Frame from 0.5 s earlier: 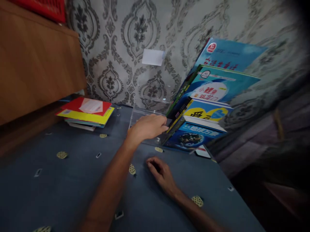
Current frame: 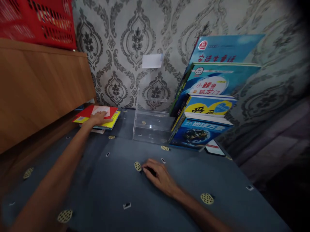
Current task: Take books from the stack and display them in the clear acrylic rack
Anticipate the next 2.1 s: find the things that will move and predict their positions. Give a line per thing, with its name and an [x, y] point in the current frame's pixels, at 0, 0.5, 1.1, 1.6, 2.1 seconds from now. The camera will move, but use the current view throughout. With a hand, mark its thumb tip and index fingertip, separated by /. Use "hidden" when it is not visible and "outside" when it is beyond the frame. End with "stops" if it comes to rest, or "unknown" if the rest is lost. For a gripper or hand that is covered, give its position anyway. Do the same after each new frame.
red booklet with white label: [97, 112] [97, 116] [96, 119] [104, 142] [129, 171]
left hand: [111, 119]/[105, 112] [111, 123]/[106, 118] [99, 128]/[105, 123] [107, 155]/[116, 145] [137, 192]/[144, 176]
right hand: [144, 167]/[142, 171] [144, 168]/[141, 173] [144, 169]/[141, 173] [146, 165]/[141, 162] [150, 169]/[144, 165]

